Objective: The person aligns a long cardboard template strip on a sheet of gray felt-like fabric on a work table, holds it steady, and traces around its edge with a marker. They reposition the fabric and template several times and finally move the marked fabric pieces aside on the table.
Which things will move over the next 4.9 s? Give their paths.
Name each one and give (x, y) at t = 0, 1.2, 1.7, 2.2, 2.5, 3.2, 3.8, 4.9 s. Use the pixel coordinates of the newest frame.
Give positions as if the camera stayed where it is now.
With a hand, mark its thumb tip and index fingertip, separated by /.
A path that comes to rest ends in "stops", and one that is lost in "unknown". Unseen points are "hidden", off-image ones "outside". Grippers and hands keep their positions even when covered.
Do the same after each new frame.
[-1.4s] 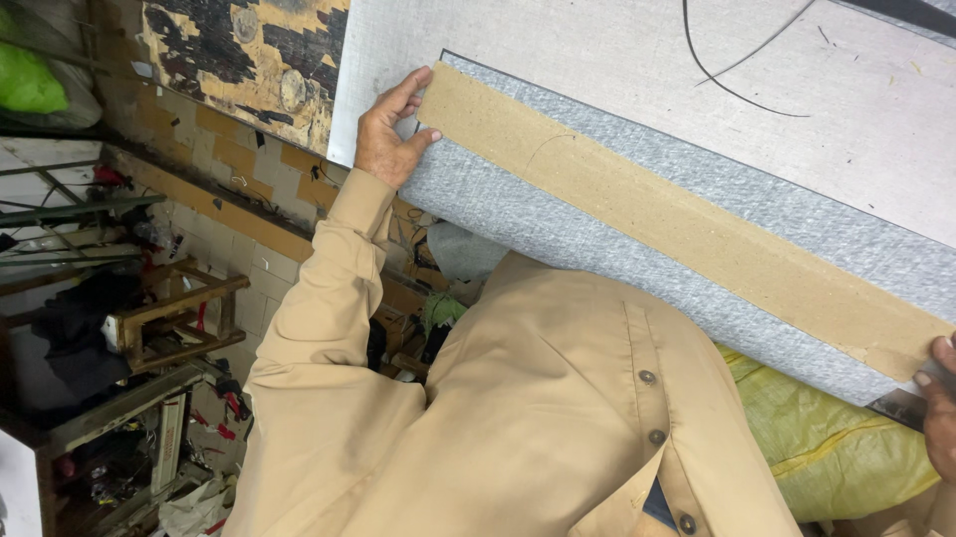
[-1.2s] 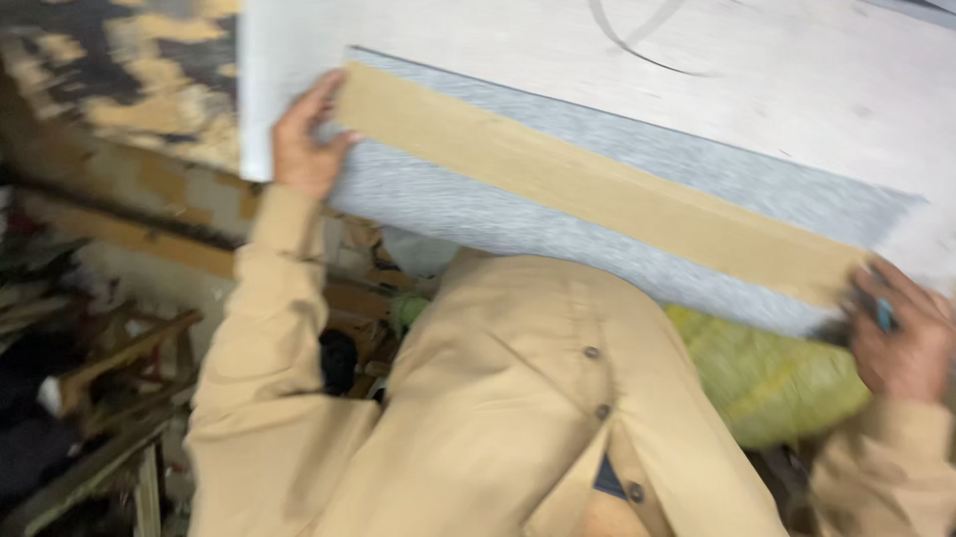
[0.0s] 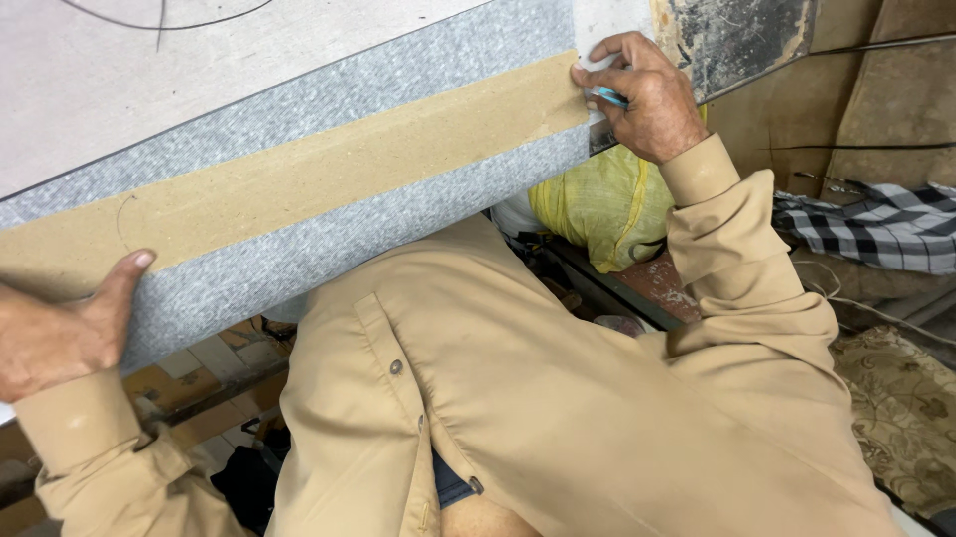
long tan cardboard template: (284, 186) (210, 208) (175, 207) (273, 169) (256, 172) (169, 227) (213, 207) (323, 182)
teal-handled cutting tool: (606, 97) hidden (279, 139) (558, 54) (566, 81) (20, 331) (136, 284) (606, 113)
left hand: (138, 259)/(35, 304) (103, 235)/outside (155, 239)/(15, 245) (297, 203)/(295, 159) (291, 214)/(300, 174) (104, 254)/(67, 238) (71, 233)/(116, 213) (25, 313)/(46, 249)
right hand: (590, 105)/(575, 76) outside (299, 137)/(279, 136) (562, 36)/(550, 51) (554, 89)/(550, 58) (63, 318)/outside (45, 313)/outside (621, 108)/(599, 99)

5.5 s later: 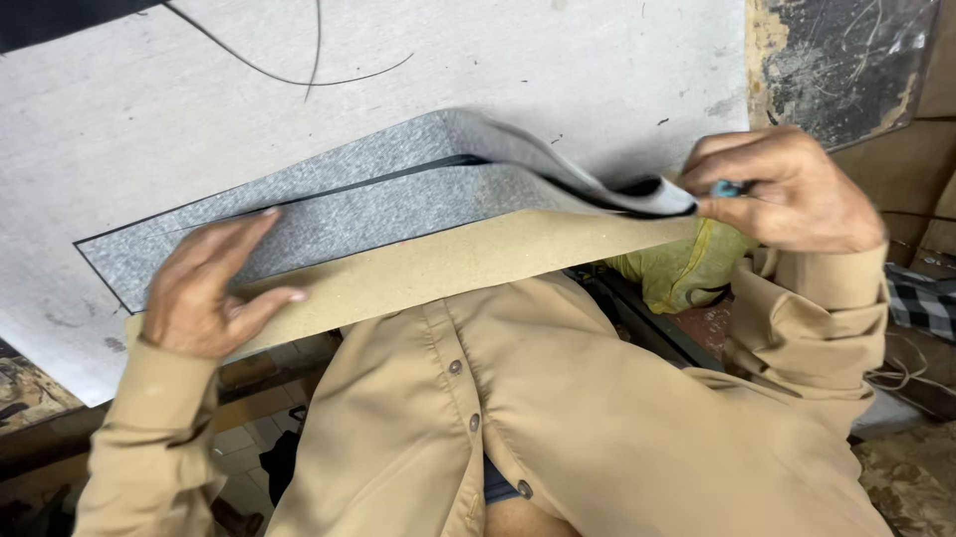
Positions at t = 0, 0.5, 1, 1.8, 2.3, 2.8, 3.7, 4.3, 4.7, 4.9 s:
teal-handled cutting tool: (723, 189) (657, 150) (824, 154) outside hidden hidden hidden (651, 214) (859, 30) outside
wide gray fabric strip: (418, 204) (446, 208) (446, 218) (391, 20) outside outside outside outside stops
narrow tapered gray fabric offcut: (403, 145) (538, 118) (263, 172) hidden hidden outside hidden (544, 221) outside outside
left hand: (305, 306)/(272, 222) (571, 165)/(576, 124) (477, 169)/outside outside outside outside outside (507, 169)/(435, 44) (394, 266)/(387, 173) (298, 327)/(276, 237)
right hand: (683, 208)/(678, 201) (605, 164)/(598, 155) (757, 153)/(741, 146) outside outside outside outside (534, 191)/(551, 122) unknown

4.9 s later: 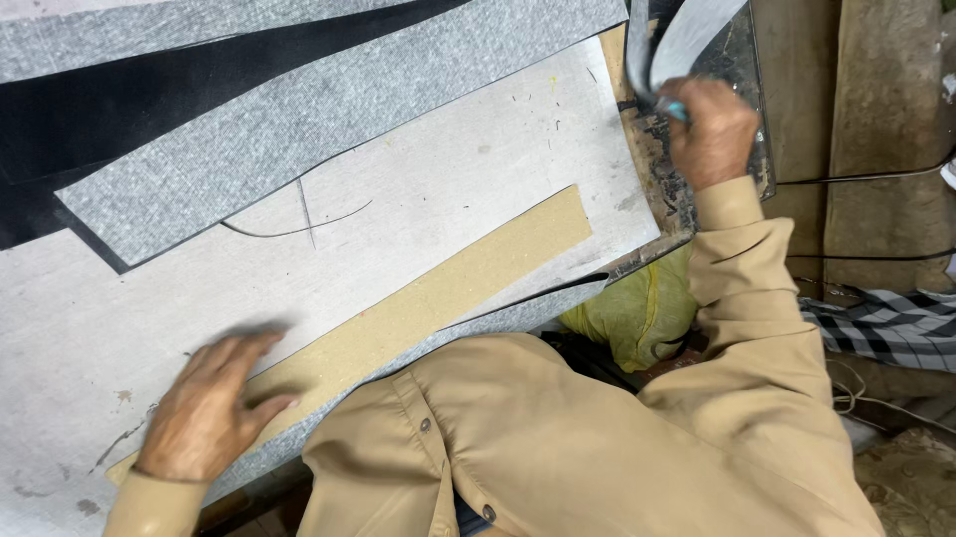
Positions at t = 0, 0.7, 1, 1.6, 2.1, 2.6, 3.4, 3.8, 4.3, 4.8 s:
long tan cardboard template: (381, 328) (313, 212) (314, 181) (314, 181) (314, 181) (314, 181) (324, 167) (301, 152) (285, 281) (285, 286)
teal-handled cutting tool: (674, 109) (534, 163) (585, 274) (639, 279) (678, 283) (579, 179) (486, 165) (473, 155) (438, 315) (550, 229)
large gray fabric sheet: (433, 343) (433, 343) (360, 381) (382, 376) (379, 384) (336, 322) (340, 312) (347, 299) (370, 337) (370, 337)
narrow tapered gray fabric offcut: (680, 45) (657, 111) stops
left hand: (298, 405)/(276, 334) (105, 412)/(26, 387) (205, 494)/(151, 440) (191, 476)/(112, 483) (100, 517)/(107, 523) (9, 397)/(9, 384) (24, 388)/(19, 375) (98, 347)/outside (77, 379)/outside (122, 417)/(20, 442)
right hand: (670, 85)/(665, 84) (514, 204)/(523, 144) (562, 293)/(564, 257) (603, 282)/(611, 279) (645, 256)/(651, 259) (534, 179)/(545, 179) (478, 190)/(471, 150) (469, 163)/(442, 127) (438, 280)/(412, 271) (525, 233)/(545, 194)

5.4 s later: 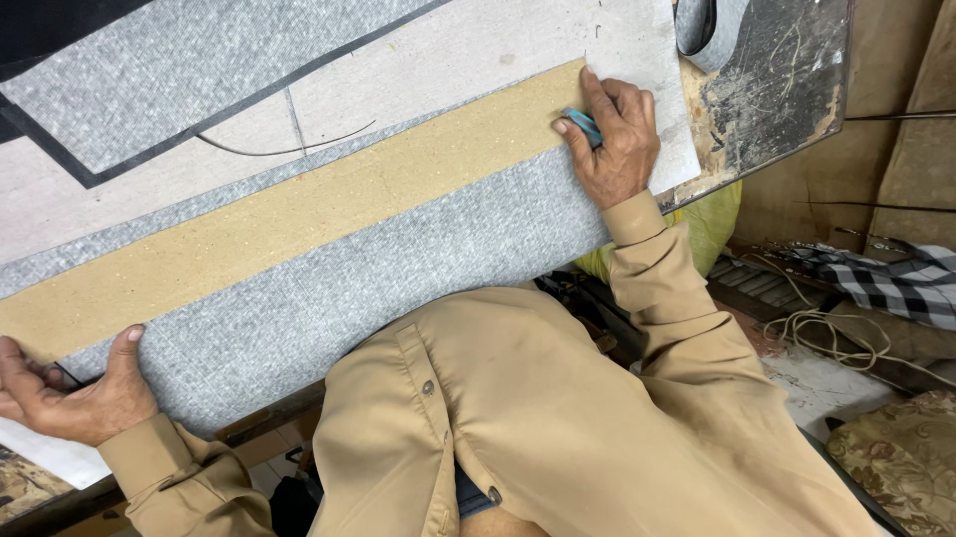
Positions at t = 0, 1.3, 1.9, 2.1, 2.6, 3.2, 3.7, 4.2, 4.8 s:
long tan cardboard template: (306, 212) (320, 222) (319, 220) (319, 221) (341, 209) (306, 220) (307, 222) (310, 216) (314, 216)
left hand: (137, 344)/(14, 345) (144, 346)/(12, 346) (158, 349)/(6, 339) (161, 350)/(5, 340) (171, 328)/(8, 325) (177, 331)/(80, 323) (174, 339)/(55, 331) (171, 336)/(18, 333) (177, 339)/(28, 335)
right hand: (552, 126)/(588, 76) (561, 117)/(585, 75) (564, 134)/(621, 67) (562, 139)/(615, 73) (565, 128)/(584, 93) (563, 135)/(595, 87) (559, 138)/(640, 57) (558, 147)/(633, 53) (558, 144)/(582, 86)

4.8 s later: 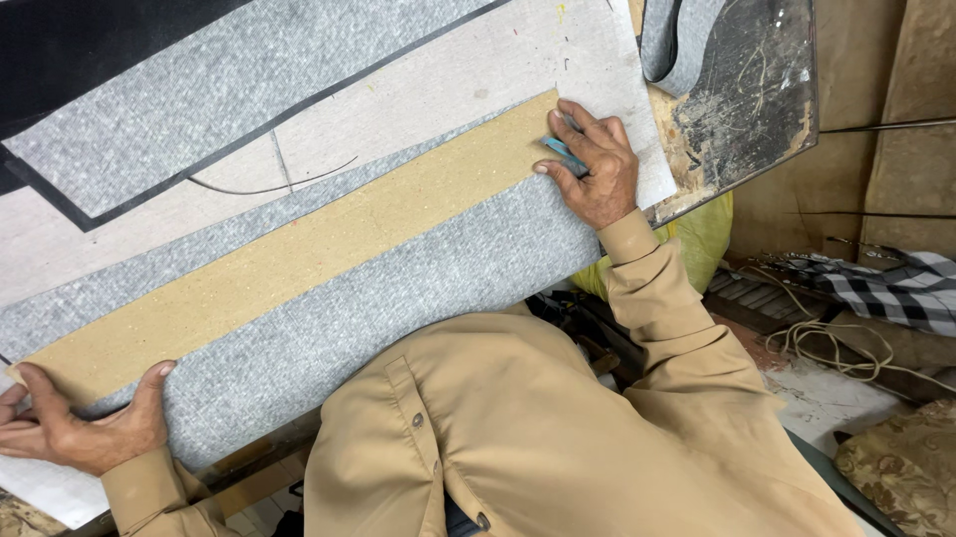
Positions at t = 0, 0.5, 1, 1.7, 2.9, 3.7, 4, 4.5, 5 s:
long tan cardboard template: (306, 249) (332, 228) (323, 228) (328, 218) (277, 251) (317, 243) (323, 244) (328, 227) (329, 228)
teal-handled cutting tool: (563, 152) (568, 142) (563, 139) (570, 137) (246, 234) (605, 73) (564, 141) (553, 152) (551, 154)
left hand: (173, 375)/(29, 377) (187, 340)/(27, 342) (178, 335)/(3, 352) (188, 330)/(70, 332) (210, 312)/(64, 350) (334, 285)/(331, 238) (333, 287)/(334, 245) (329, 285)/(329, 243) (328, 281)/(325, 240)
right hand: (535, 170)/(553, 115) (545, 159)/(554, 122) (538, 154)/(548, 112) (543, 149)/(555, 114) (255, 236)/(222, 235) (631, 69)/(614, 74) (542, 129)/(544, 96) (526, 193)/(538, 119) (525, 195)/(537, 120)

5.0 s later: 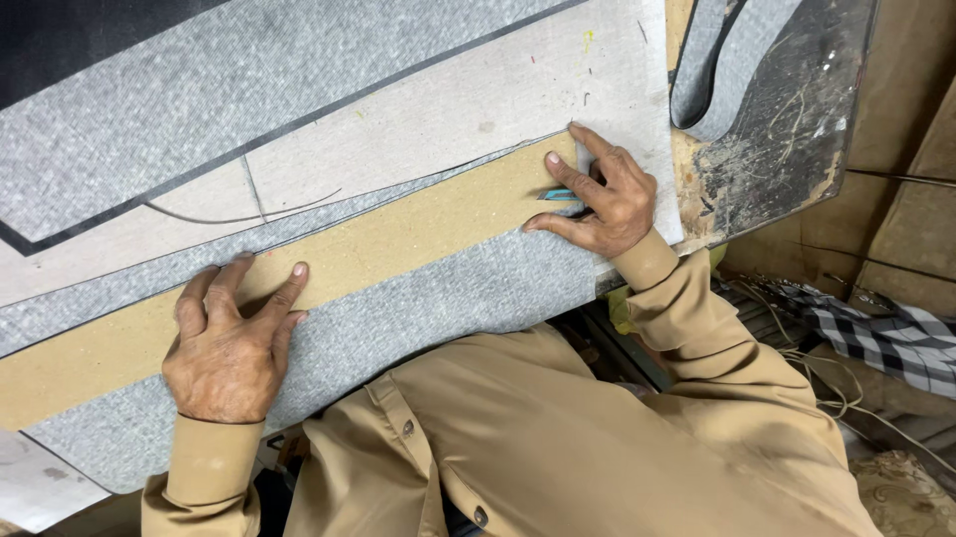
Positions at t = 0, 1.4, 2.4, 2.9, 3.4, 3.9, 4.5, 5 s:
long tan cardboard template: (306, 265) (253, 296) (277, 287) (295, 273) (269, 285) (261, 293) (303, 274) (316, 270)
teal-handled cutting tool: (559, 195) (488, 159) (598, 118) (543, 193) (348, 283) (150, 376) (344, 287) (596, 199)
left hand: (304, 318)/(302, 275) (420, 248)/(448, 194) (421, 249)/(448, 195) (263, 289)/(299, 253) (143, 310)/(105, 319) (150, 310)/(126, 293) (265, 289)/(286, 265) (297, 274)/(374, 235)
right hand: (525, 234)/(548, 158) (507, 156)/(498, 162) (618, 109)/(587, 114) (507, 207)/(524, 176) (188, 367)/(137, 373) (74, 402)/(15, 397) (380, 294)/(338, 288) (612, 187)/(583, 190)

